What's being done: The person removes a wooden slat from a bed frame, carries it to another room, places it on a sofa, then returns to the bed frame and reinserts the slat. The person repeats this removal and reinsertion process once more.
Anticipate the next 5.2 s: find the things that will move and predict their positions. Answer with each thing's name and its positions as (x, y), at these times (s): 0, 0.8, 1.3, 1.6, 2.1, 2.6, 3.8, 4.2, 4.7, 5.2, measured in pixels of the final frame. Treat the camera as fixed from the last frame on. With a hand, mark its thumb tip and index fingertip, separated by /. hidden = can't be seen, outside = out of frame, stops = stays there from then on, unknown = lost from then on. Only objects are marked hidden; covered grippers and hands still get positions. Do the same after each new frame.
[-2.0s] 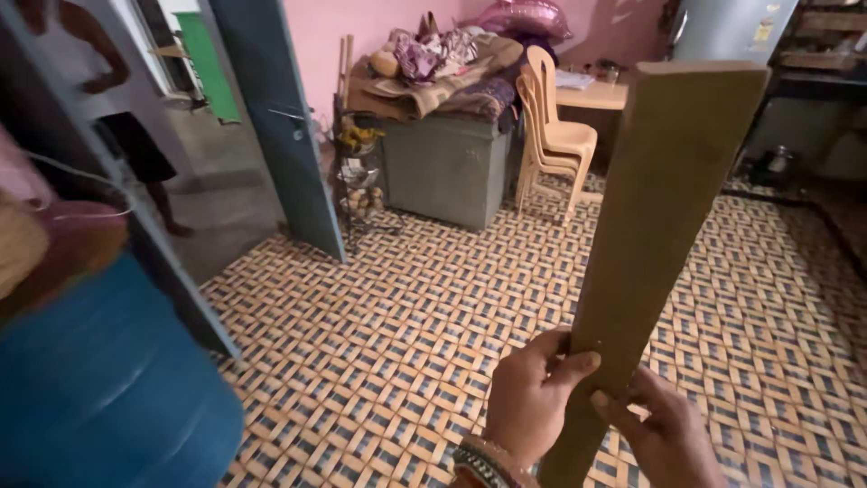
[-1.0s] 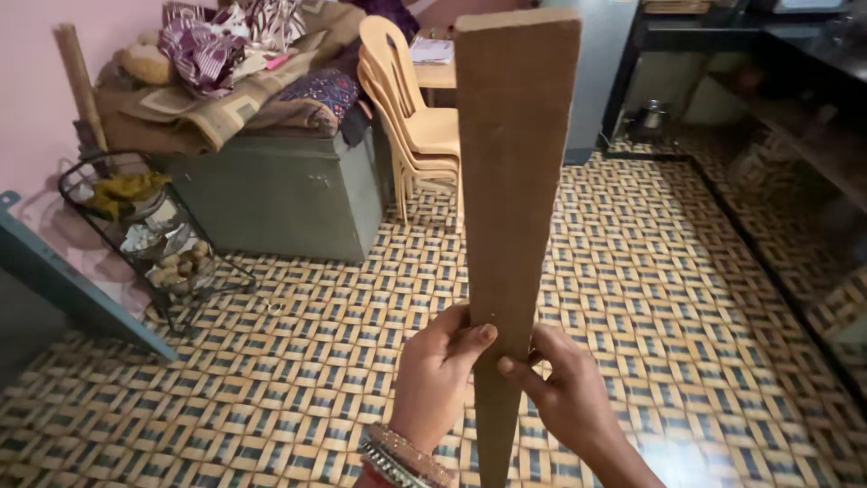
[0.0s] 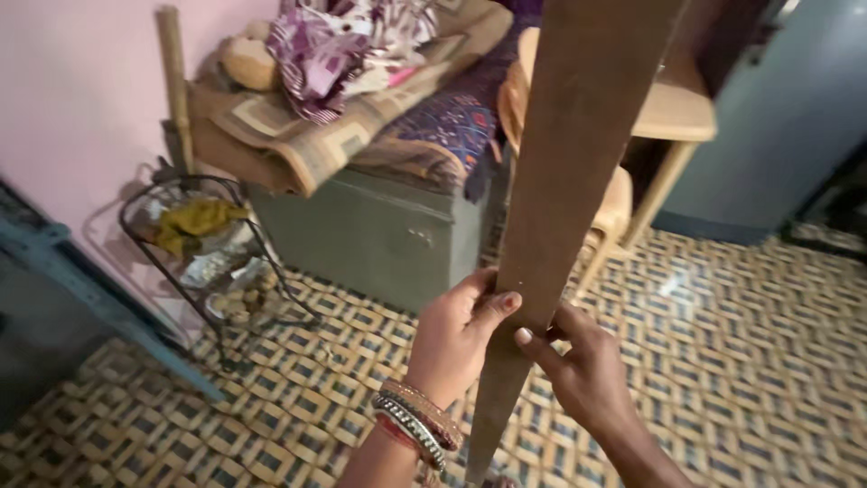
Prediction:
brown wooden slat: (549, 224) (399, 81) (359, 90) (360, 102) (370, 132) (372, 128) (377, 130) (377, 132) (364, 117) (364, 117)
left hand: (517, 294)/(514, 279) (398, 167)/(399, 168) (374, 153)/(380, 157) (375, 161)/(380, 163) (381, 182)/(383, 184) (384, 178)/(387, 177) (400, 190)/(382, 176) (399, 194)/(382, 179) (400, 177)/(379, 156) (453, 166)/(453, 139)
right hand: (523, 338)/(530, 320) (407, 195)/(414, 184) (387, 184)/(395, 177) (385, 188)/(391, 182) (392, 205)/(396, 199) (393, 198)/(398, 193) (402, 191)/(409, 175) (402, 195)/(420, 176) (402, 178)/(416, 156) (451, 166)/(468, 146)

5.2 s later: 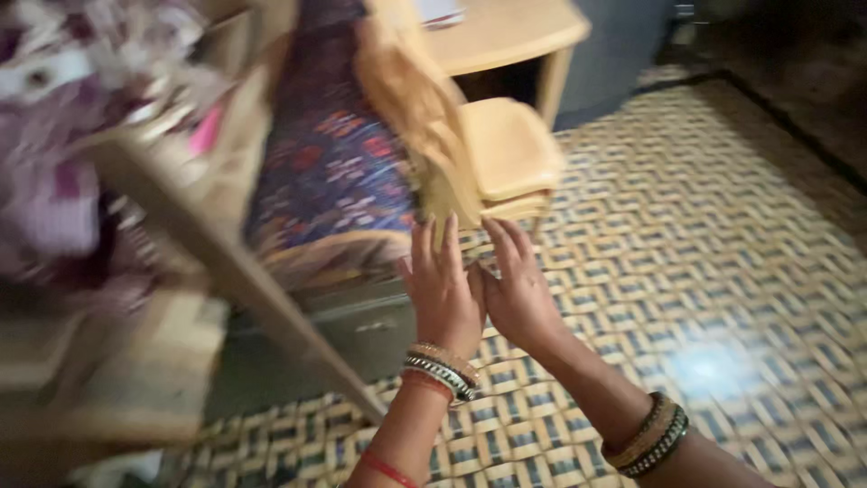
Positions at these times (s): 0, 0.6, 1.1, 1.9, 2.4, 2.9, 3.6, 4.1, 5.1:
left hand: (475, 264)/(453, 215) outside outside unknown
right hand: (478, 268)/(491, 219) outside outside unknown

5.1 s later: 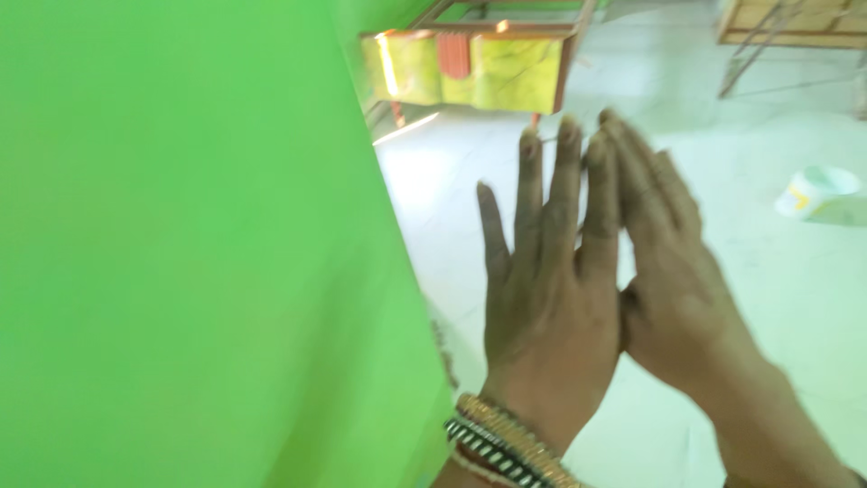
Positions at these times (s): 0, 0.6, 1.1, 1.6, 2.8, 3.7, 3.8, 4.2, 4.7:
left hand: (593, 255)/(596, 145) (594, 120)/(588, 39) (602, 66)/(596, 20) (570, 15)/outside outside (448, 5)/(429, 4) (442, 11)/(424, 16) (434, 51)/(427, 68) (420, 71)/(422, 91)
right hand: (605, 261)/(613, 136) (588, 125)/(596, 41) (591, 87)/(603, 29) (569, 29)/outside outside (438, 8)/(431, 12) (432, 17)/(426, 24) (422, 58)/(425, 70) (416, 71)/(422, 88)

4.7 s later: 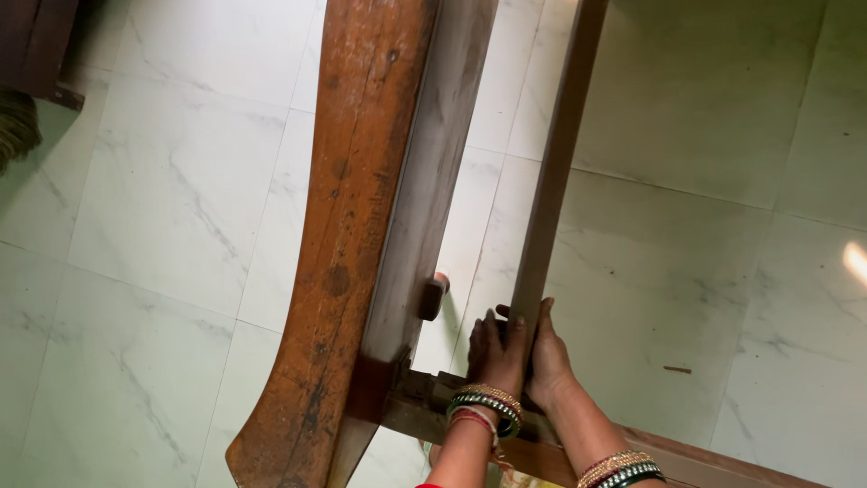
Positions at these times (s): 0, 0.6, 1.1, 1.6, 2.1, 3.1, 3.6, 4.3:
left hand: (521, 321)/(487, 312) (510, 300)/(491, 300) (524, 310)/(493, 310) (518, 342)/(476, 317) (518, 349)/(479, 326) (537, 358)/(475, 318) stops
right hand: (552, 300)/(503, 311) (552, 290)/(506, 304) (553, 288)/(505, 304) (556, 277)/(501, 306) (536, 277)/(502, 297) (554, 222)/(471, 248) (566, 226)/(474, 248) (583, 214)/(481, 245)

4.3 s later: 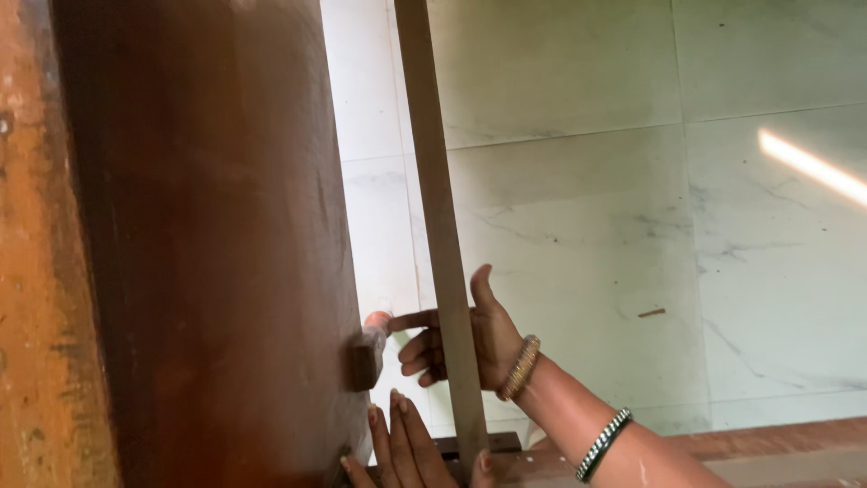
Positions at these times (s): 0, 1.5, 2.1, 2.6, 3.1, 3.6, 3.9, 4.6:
left hand: (479, 443)/(397, 404) (768, 428)/(716, 366) (823, 414)/(774, 368) (831, 402)/(781, 357) (839, 391)/(774, 344) (845, 381)/(780, 336) (837, 384)/(774, 341) (836, 386)/(765, 341)
right hand: (493, 255)/(386, 321) outside outside/(854, 267) outside outside outside outside outside

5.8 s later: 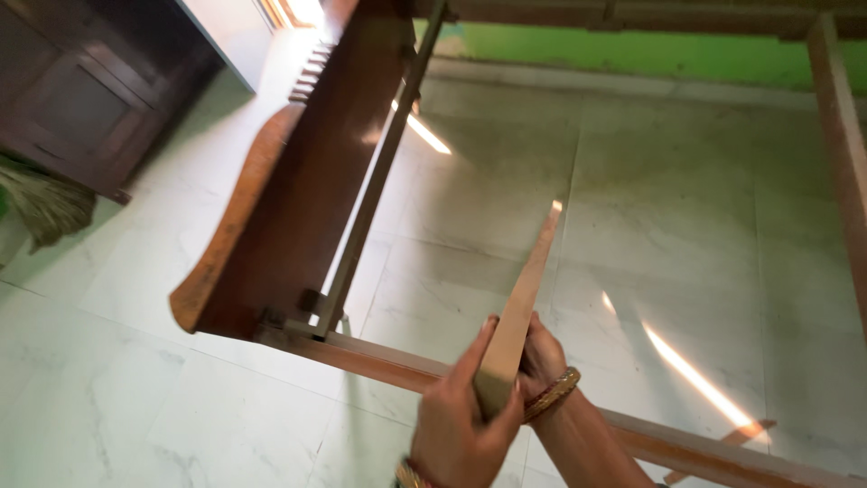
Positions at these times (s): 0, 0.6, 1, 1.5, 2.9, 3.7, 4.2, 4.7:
brown wooden slat: (523, 301) (502, 246) (501, 253) (561, 184) (499, 215) (470, 218) (421, 138) hidden
left hand: (515, 386)/(482, 323) (481, 205)/(506, 153) (455, 197)/(520, 136) (576, 67)/outside (529, 34)/(482, 33) (498, 187)/(449, 139) (430, 74)/(388, 68) unknown
right hand: (526, 302)/(497, 313) (543, 239)/(575, 166) (498, 252)/(537, 75) (563, 100)/(610, 44) (489, 226)/(506, 170) (476, 224)/(470, 191) (429, 171)/(423, 139) unknown

